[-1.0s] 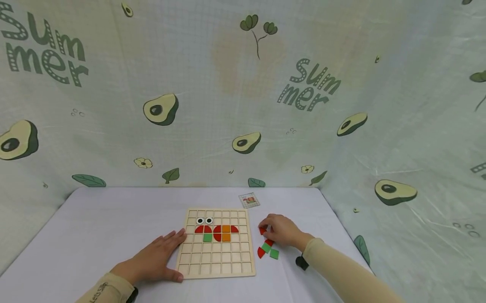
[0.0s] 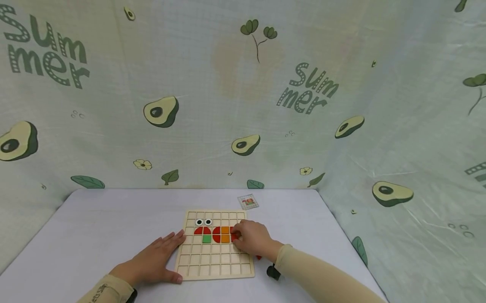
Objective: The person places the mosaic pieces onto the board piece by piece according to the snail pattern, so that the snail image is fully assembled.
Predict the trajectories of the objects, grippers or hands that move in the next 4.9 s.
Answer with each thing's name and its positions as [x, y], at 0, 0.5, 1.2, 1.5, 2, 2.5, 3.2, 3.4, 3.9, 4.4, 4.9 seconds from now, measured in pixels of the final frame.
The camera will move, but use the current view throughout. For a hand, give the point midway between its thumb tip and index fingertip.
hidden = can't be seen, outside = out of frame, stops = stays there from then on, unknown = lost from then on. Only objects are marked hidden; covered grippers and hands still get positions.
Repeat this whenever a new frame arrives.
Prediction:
red quarter-circle tile: [259, 258] [259, 258] [259, 258] [259, 258] [259, 258] [259, 258] [259, 252] [257, 251] stops
right hand: [234, 242] [235, 242] [267, 236] [271, 238] [271, 238] [269, 241] [259, 255] [259, 252] [256, 253] [257, 251] [254, 249]

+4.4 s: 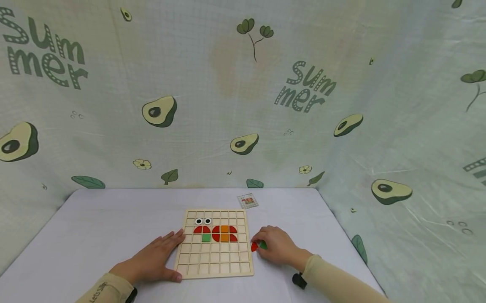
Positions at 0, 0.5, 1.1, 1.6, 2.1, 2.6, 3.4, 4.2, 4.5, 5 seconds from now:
red quarter-circle tile: [254, 247] [254, 247] [254, 244] [256, 240] [216, 242] [205, 246] stops
right hand: [256, 250] [253, 248] [255, 251] [257, 245] [217, 247] [204, 252] [214, 249] [267, 248] [265, 249] [263, 248]

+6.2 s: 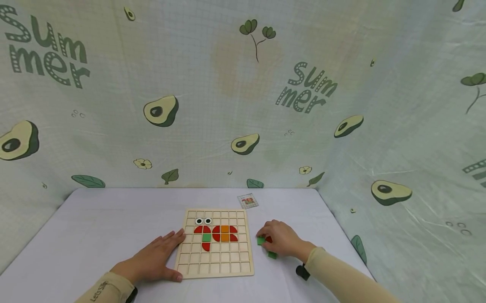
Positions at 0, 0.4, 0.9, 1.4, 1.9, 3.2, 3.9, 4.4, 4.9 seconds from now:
green square tile: [260, 241] [257, 239] [232, 239] [215, 246] stops
right hand: [261, 244] [257, 243] [232, 243] [213, 251] [214, 251] [273, 257] [273, 258] [272, 258] [269, 251]

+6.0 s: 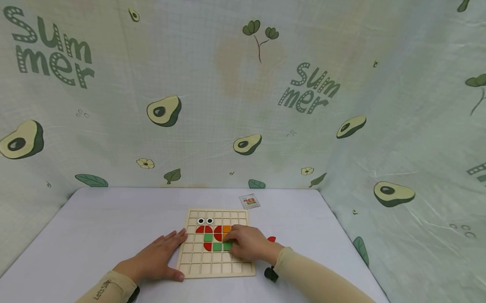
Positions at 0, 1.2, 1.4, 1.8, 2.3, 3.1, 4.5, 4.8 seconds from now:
red quarter-circle tile: [272, 239] [272, 239] [272, 239] [268, 240] [266, 240] [266, 239] [253, 239] [244, 242]
right hand: [227, 250] [273, 243] [273, 244] [270, 245] [267, 245] [266, 244] [252, 242] [242, 246]

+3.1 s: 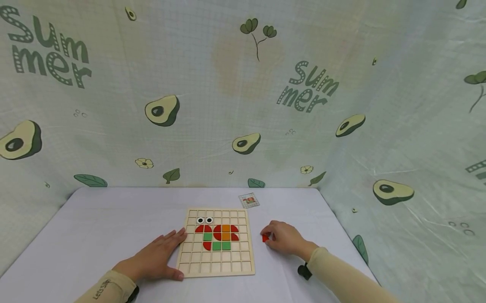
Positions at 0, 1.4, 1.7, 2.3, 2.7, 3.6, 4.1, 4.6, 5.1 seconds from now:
red quarter-circle tile: [265, 238] [253, 238] [243, 241] [239, 243] [244, 240] [240, 243] stops
right hand: [265, 243] [251, 242] [241, 245] [238, 247] [243, 244] [238, 247] stops

